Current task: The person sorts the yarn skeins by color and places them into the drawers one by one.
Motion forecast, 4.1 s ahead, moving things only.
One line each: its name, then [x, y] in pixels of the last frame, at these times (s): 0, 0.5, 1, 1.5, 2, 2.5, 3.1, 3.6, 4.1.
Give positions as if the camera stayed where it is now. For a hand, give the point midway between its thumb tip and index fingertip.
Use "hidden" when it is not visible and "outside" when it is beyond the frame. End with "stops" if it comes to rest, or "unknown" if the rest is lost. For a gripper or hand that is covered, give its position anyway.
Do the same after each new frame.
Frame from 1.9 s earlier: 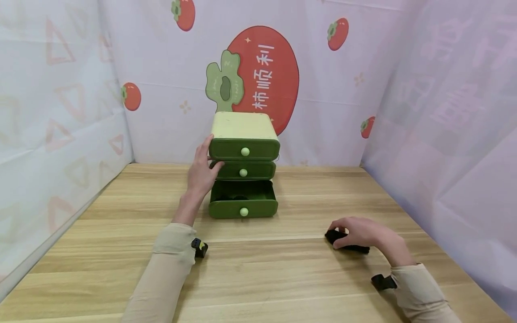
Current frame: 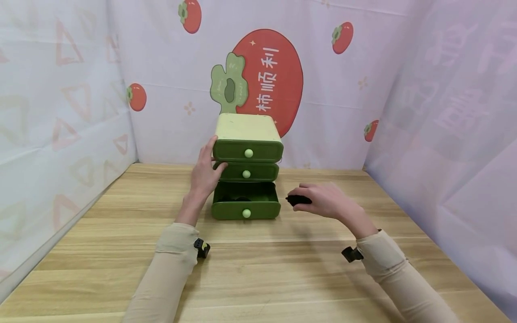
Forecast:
black yarn skein: [301, 200] [280, 192] [261, 189] [253, 192] hidden hidden hidden hidden hidden
right hand: [292, 205] [273, 196] [253, 192] [248, 193] [251, 191] [247, 199] [242, 217] [245, 216] [244, 208]

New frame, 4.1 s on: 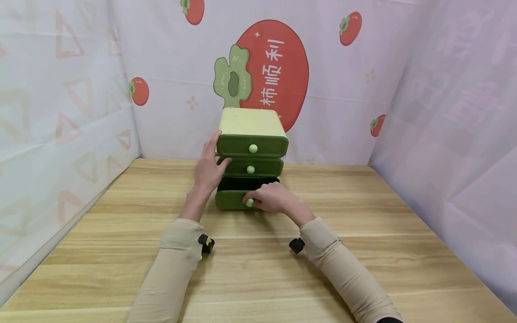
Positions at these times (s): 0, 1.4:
right hand: [248, 205] [248, 191]

